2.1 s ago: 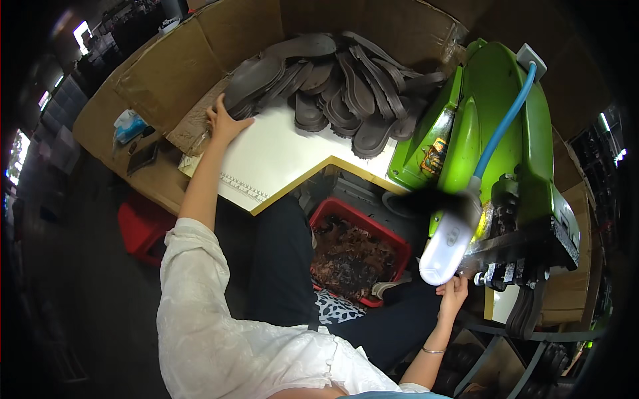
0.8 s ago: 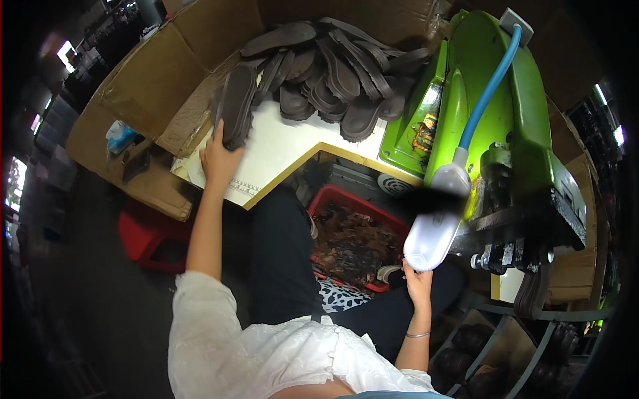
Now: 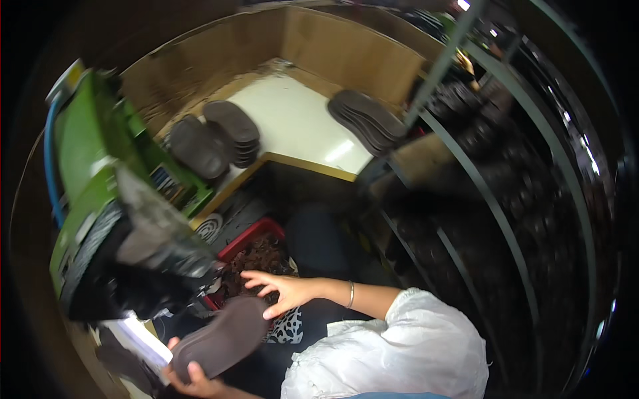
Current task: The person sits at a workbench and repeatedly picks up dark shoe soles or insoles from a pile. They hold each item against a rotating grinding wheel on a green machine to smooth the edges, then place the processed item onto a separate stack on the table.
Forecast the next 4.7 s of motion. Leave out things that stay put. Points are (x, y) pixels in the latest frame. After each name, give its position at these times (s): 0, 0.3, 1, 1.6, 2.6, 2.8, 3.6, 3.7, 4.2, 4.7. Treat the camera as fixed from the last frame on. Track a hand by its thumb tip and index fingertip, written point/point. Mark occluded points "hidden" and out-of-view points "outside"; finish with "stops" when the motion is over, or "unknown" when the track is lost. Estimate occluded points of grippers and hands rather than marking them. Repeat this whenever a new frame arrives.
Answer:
dark brown shoe sole: (222, 337) (263, 307) (274, 281) (242, 326) (270, 290) (242, 306) (316, 168) (307, 143) (246, 118) (246, 118)
dark brown shoe sole: (125, 364) (125, 364) (125, 364) (125, 364) (125, 364) (125, 364) (125, 364) (125, 364) (104, 344) (236, 311)
left hand: (190, 367)/(166, 348) (251, 302)/(239, 290) (244, 305)/(236, 291) (241, 348)/(240, 336) (248, 326)/(237, 311) (216, 340)/(214, 330) (206, 328)/(195, 322) (162, 335)/(143, 334) (126, 348)/(106, 357) (241, 305)/(191, 302)
right hand: (269, 316)/(247, 274) (290, 325)/(290, 319) (329, 215)/(323, 194) (250, 284)/(240, 271) (326, 210)/(308, 200) (301, 238)/(278, 232) (333, 147)/(336, 124) (314, 133)/(311, 115) (267, 227)/(260, 225) (283, 328)/(269, 320)

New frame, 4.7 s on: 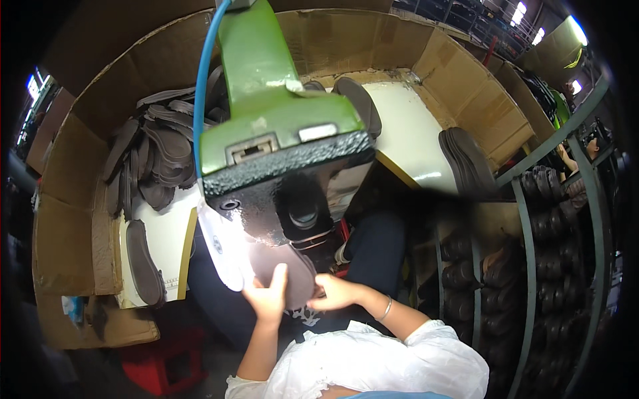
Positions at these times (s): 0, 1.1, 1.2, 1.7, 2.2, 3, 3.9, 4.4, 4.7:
dark brown shoe sole: (283, 271) (345, 256) (334, 262) (277, 287) (314, 281) (277, 273) (336, 274) (300, 269) (293, 280)
left hand: (286, 268)/(239, 246) (306, 270)/(298, 252) (296, 277)/(288, 260) (254, 313)/(254, 298) (311, 255)/(306, 243) (223, 278)/(223, 267) (300, 265)/(298, 255) (241, 281)/(243, 270) (258, 310)/(263, 296)
right hand: (309, 305)/(300, 292) (404, 247)/(390, 236) (399, 247)/(380, 234) (324, 258)/(316, 242) (317, 270)/(309, 252) (350, 245)/(336, 221) (383, 279)/(377, 272) (351, 251)/(344, 229) (311, 258)/(308, 237)

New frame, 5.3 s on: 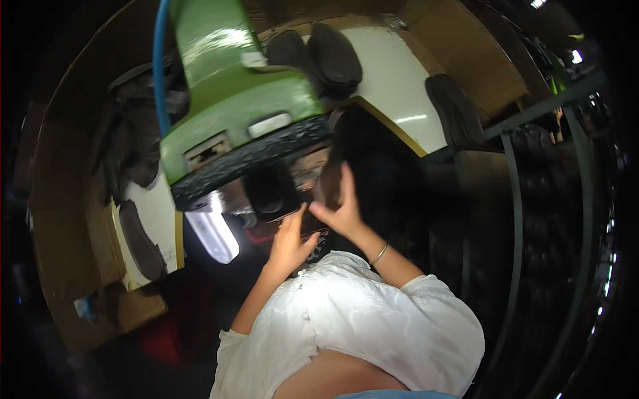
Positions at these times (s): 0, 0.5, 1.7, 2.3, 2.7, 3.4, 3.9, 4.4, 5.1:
dark brown shoe sole: (329, 180) (419, 111) stops
dark brown shoe sole: (141, 240) (134, 233) (299, 232) (302, 209) (280, 233) (326, 218) (274, 233) (295, 233) (327, 202)
left hand: (316, 234)/(305, 205) (155, 242)/(142, 250) (281, 209)/(285, 205) (232, 234)/(223, 219) (258, 264)/(259, 250) (287, 223)/(283, 209) (242, 254)/(237, 239) (315, 239)/(303, 215) (286, 220)/(281, 203)
right hand: (315, 207)/(344, 164) (392, 142)/(403, 131) (315, 267)/(309, 248) (345, 192)/(342, 168) (292, 217)/(287, 176) (383, 207)/(376, 195) (302, 206)/(300, 186) (280, 219)/(281, 179) (377, 157)/(375, 143)

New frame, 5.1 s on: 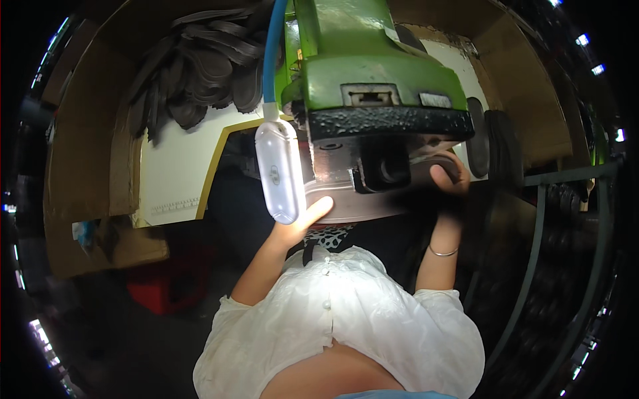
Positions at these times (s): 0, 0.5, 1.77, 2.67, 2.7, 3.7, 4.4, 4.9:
dark brown shoe sole: (377, 196) (306, 213) (500, 139) (509, 150) stops
dark brown shoe sole: hidden hidden hidden (204, 69) (193, 71) (255, 205) (351, 216) (349, 198)
left hand: (330, 201)/(327, 183) (256, 222)/(264, 215) (327, 221)/(326, 214) (206, 62)/(197, 63) (194, 67)/(192, 67) (243, 213)/(231, 200) (339, 199)/(339, 188) (290, 200)/(288, 185)
right hand: (433, 168)/(433, 154) (340, 193)/(344, 176) (496, 151)/(513, 136) (368, 182)/(372, 163) (357, 183)/(360, 164) (337, 221)/(351, 185) (360, 255)/(357, 241) (408, 193)/(417, 164)

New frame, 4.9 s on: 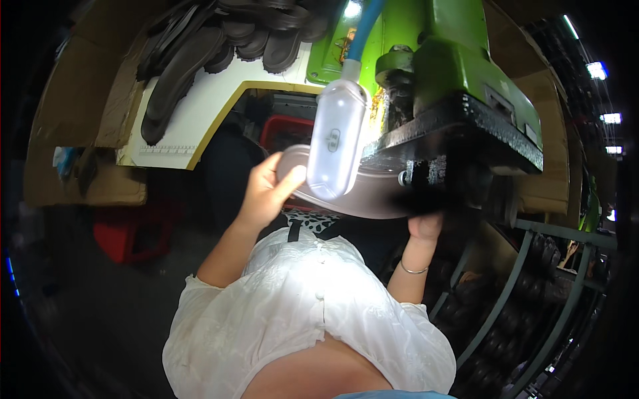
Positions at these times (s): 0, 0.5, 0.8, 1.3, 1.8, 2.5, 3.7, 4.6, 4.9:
dark brown shoe sole: (359, 188) (331, 196) (355, 206) (365, 199) (321, 192) (486, 81) hidden hidden hidden
dark brown shoe sole: (184, 72) (184, 72) (184, 72) (184, 72) (184, 72) (184, 72) (329, 209) (379, 195) (343, 189)
left hand: (302, 173)/(302, 157) (289, 207)/(296, 196) (364, 183)/(363, 174) (325, 189)/(327, 169) (267, 194)/(276, 182) (321, 208)/(320, 196) (305, 204)/(309, 177) (325, 187)/(328, 169) (261, 186)/(267, 168)
right hand: (414, 200)/(431, 175) (351, 186)/(358, 167) (365, 186)/(369, 166) (424, 211)/(424, 192) (353, 185)/(357, 167) (486, 121)/(497, 112) (334, 231)/(331, 198) (426, 221)/(428, 188) (385, 204)/(393, 178)

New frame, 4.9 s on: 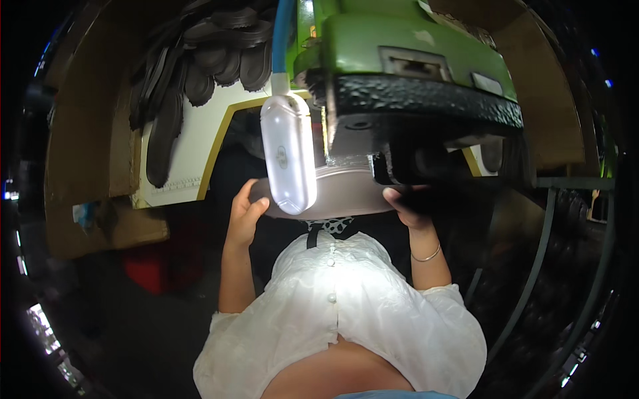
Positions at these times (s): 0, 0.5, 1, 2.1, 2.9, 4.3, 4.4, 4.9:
dark brown shoe sole: (329, 194) (355, 210) (398, 194) (362, 205) (494, 144) (498, 151) stops
dark brown shoe sole: (164, 138) (164, 138) (164, 138) (164, 138) (159, 131) (379, 198) (390, 191) (321, 192)
left hand: (266, 203)/(268, 184) (350, 191)/(346, 174) (339, 188)/(341, 175) (357, 237)/(358, 224) (168, 157)/(152, 156) (342, 188)/(345, 177) (339, 187)/(341, 175) (255, 198)/(261, 182)
right hand: (389, 195)/(391, 166) (337, 184)/(347, 136) (449, 185)/(447, 169) (349, 180)/(349, 163) (500, 164)/(506, 160) (427, 213)/(425, 199) (452, 185)/(452, 164) (362, 180)/(365, 158)

